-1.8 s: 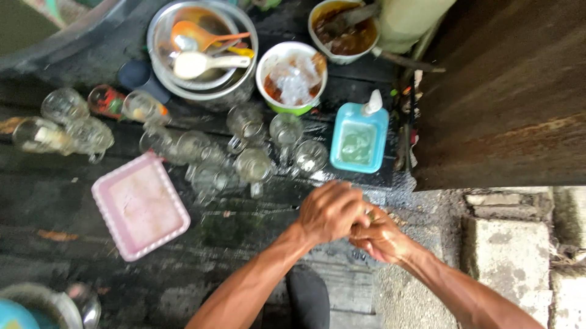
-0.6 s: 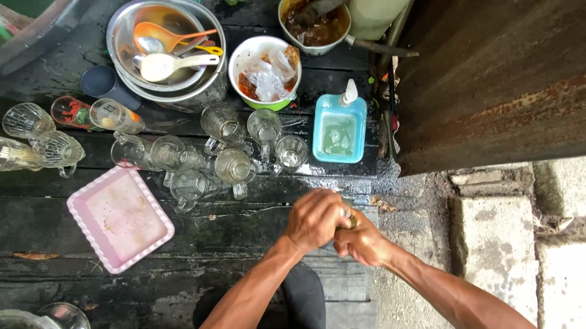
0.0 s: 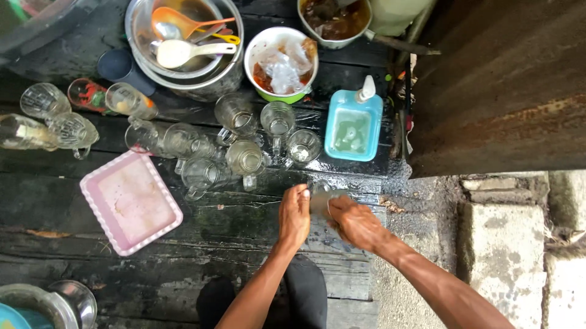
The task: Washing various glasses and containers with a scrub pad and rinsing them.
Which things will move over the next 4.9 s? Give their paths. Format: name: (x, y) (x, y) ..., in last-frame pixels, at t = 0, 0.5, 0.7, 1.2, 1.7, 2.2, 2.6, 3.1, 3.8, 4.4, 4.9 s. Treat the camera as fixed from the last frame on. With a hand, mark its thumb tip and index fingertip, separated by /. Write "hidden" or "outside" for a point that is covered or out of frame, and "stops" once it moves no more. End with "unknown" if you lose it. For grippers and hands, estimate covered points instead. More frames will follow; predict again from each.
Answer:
green scrub pad: (333, 205) (313, 191) (319, 209) (350, 136) (345, 123) (357, 128) (342, 129) (327, 138) (302, 184) (464, 264) (463, 296)
small glass mug: (320, 201) (312, 191) (313, 192) (321, 190) stops
tall glass mug with white label: (23, 133) (23, 133) (23, 133) (23, 133) (23, 133) (43, 138) (47, 138) (26, 148) (190, 160) (367, 196) (409, 252)
used tea bag with tag: (30, 133) (30, 133) (30, 133) (30, 133) (30, 133) (30, 133) (38, 137) outside (158, 150) (365, 193) (414, 249)
left hand: (308, 192)/(307, 190) (290, 206)/(285, 204) (277, 232)/(267, 227) (105, 231)/(113, 210) (103, 142)/(79, 131) (62, 136)/(63, 147) (53, 154)/(50, 151) (15, 178)/(15, 176) (143, 181)/(138, 176) (344, 198)/(343, 190) (392, 246)/(397, 245)
right hand: (329, 227)/(327, 220) (325, 208)/(307, 198) (315, 225)/(307, 203) (336, 143)/(342, 135) (329, 124)/(332, 116) (343, 129)/(349, 125) (330, 129)/(336, 126) (313, 127)/(314, 135) (275, 180)/(282, 168) (442, 229)/(443, 212) (449, 275)/(445, 264)

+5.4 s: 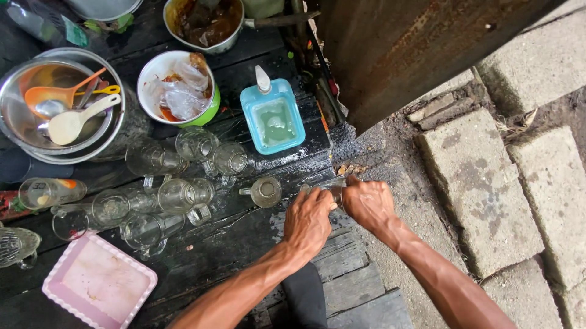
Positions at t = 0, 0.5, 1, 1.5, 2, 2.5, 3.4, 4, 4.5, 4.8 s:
green scrub pad: (386, 195) (374, 163) (364, 136) (347, 197) hidden hidden (337, 213) (332, 192) (230, 202) (71, 248)
tall glass mug with white label: (335, 196) (314, 184) (319, 181) (331, 193) (322, 208) (322, 208) (310, 207) (305, 190) (175, 214) outside
used tea bag with tag: (332, 158) (323, 122) (309, 115) (309, 115) (309, 115) (309, 115) (309, 115) (309, 115) hidden hidden
left hand: (318, 210)/(326, 204) (311, 197)/(313, 203) (321, 188)/(316, 190) (334, 180)/(325, 183) (330, 183)/(330, 186) (326, 180)/(324, 193) (308, 176)/(313, 190) (298, 195)/(297, 193) (104, 316)/(109, 314) (6, 309)/outside
right hand: (348, 191)/(348, 192) (334, 127)/(342, 127) (348, 131)/(357, 133) (354, 190)/(336, 184) (338, 227)/(315, 218) (342, 219)/(307, 223) (331, 222)/(327, 205) (321, 203)/(325, 192) (216, 216)/(217, 202) (69, 269)/(74, 249)

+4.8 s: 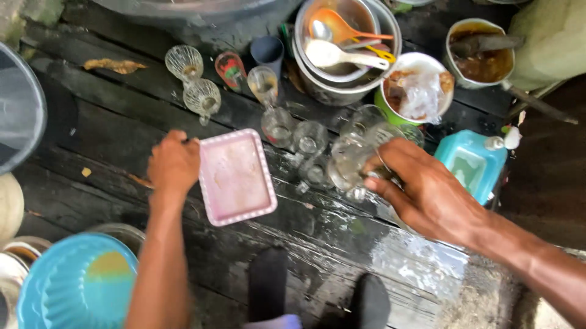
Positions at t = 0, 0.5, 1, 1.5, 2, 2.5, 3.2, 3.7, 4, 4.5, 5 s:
green scrub pad: (383, 171) (323, 102) (304, 108) (278, 119) (249, 130) (218, 142) (236, 154) (232, 167) (239, 154) (220, 152) (234, 172)
tall glass mug with white label: (359, 160) (322, 87) (306, 92) (307, 95) (309, 100) stops
ribbed glass cup: (201, 96) (201, 96) (213, 100) (213, 101) (194, 121) (206, 131) (225, 152) (222, 158) (220, 162) (208, 148) (233, 161)
left hand: (198, 140)/(186, 135) (217, 134)/(195, 126) (223, 125)/(215, 124) (218, 123)/(221, 125) (200, 119)/(199, 127) (211, 129)/(212, 143) (212, 133)/(225, 137) (206, 128)/(221, 139) (213, 130)/(224, 138) (197, 132)/(208, 142) (221, 140)/(235, 152)
right hand: (369, 185)/(374, 171) (320, 107)/(320, 102) (300, 113)/(299, 110) (305, 112)/(301, 108) (310, 115)/(309, 114) (215, 129)/(216, 134) (237, 181)/(220, 150) (244, 181)/(213, 166) (243, 186)/(216, 171) (223, 178)/(206, 156) (244, 187)/(220, 180)

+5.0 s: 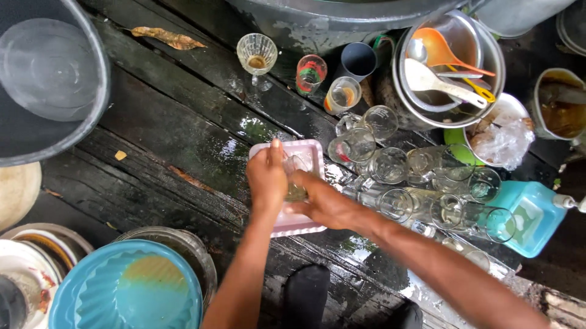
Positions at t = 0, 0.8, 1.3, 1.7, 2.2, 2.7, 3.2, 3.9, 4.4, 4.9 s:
green scrub pad: (296, 190) (306, 120) outside (517, 239) (516, 220) (371, 193) (347, 183) (330, 175) (319, 170) (315, 108)
ribbed glass cup: (294, 175) (298, 114) (315, 127) stops
ribbed glass cup: (256, 54) (253, 50) (236, 79) (276, 123) (385, 176) (380, 181) (351, 164) (319, 183) (304, 173) (279, 115)
left hand: (281, 146)/(290, 162) (259, 74)/(250, 73) (224, 100)/(227, 105) (250, 134)/(252, 147) (364, 156)/(361, 156) (390, 157)/(383, 148) (345, 142)/(347, 149) (334, 147)/(339, 155) (297, 122)/(298, 140) (231, 120)/(256, 110)
right hand: (304, 209)/(280, 196) (298, 134)/(294, 120) (574, 199)/outside (506, 238)/(514, 237) (540, 220)/(520, 205) (401, 167)/(360, 149) (334, 193)/(327, 169) (321, 208)/(314, 191) (330, 197)/(318, 191) (306, 120)/(315, 94)

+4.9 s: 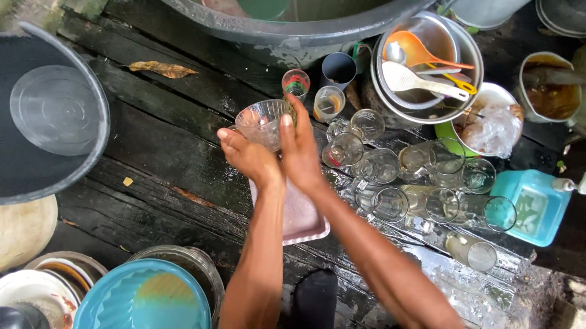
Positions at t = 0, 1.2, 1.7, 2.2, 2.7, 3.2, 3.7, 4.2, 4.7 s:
green scrub pad: (289, 111) (333, 133) (415, 122) (407, 141) (390, 127) (332, 136) (312, 179) (310, 194) (300, 198)
ribbed glass cup: (262, 124) (237, 92) (238, 101) (236, 92) stops
red and green printed glass: (295, 84) (295, 84) (295, 84) (295, 84) (275, 87) (285, 124) (296, 168) (293, 189) (286, 223)
left hand: (218, 134)/(241, 123) (217, 105)/(213, 94) (237, 127)/(233, 123) (290, 108)/(270, 76) (295, 101)/(273, 69) (266, 143)/(276, 118) (294, 201)/(305, 162) (292, 212)/(293, 176) (280, 242)/(281, 229)
right hand: (281, 124)/(289, 100) (343, 123)/(333, 115) (429, 109)/(421, 100) (412, 132)/(410, 119) (388, 155)/(387, 103) (325, 147)/(329, 124) (311, 201)/(302, 183) (315, 182)/(305, 185) (300, 246)/(283, 233)

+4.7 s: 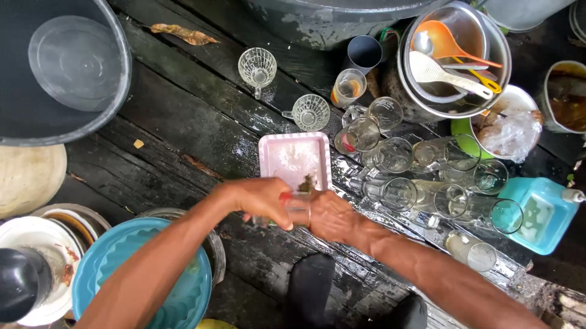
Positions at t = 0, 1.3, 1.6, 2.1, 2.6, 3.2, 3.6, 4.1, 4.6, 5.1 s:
green scrub pad: (307, 186) (296, 214) (301, 196) (317, 161) (299, 179) (317, 183) (341, 194) (347, 201) (343, 195) (312, 172)
red and green printed glass: (289, 209) (284, 206) (292, 194) (289, 160) (285, 75) (308, 61) stops
clear glass with orange print: (348, 88) (348, 88) (348, 88) (348, 88) (348, 88) (348, 88) (345, 91) (337, 76) (295, 183) (290, 188)
left hand: (282, 227)/(284, 215) (285, 226)/(286, 216) (293, 215)/(289, 190) (297, 181)/(292, 147) (302, 94)/(273, 64) (307, 96)/(291, 59) (343, 112)/(338, 79) (340, 97)/(325, 63) (304, 178)/(286, 164) (294, 200)/(284, 170)
right hand: (301, 234)/(285, 219) (300, 230)/(282, 222) (300, 219)/(292, 204) (312, 174)/(314, 149) (304, 178)/(299, 166) (326, 184)/(313, 178) (352, 194)/(339, 186) (356, 199)/(348, 186) (344, 212)/(345, 186) (315, 188)/(311, 175)

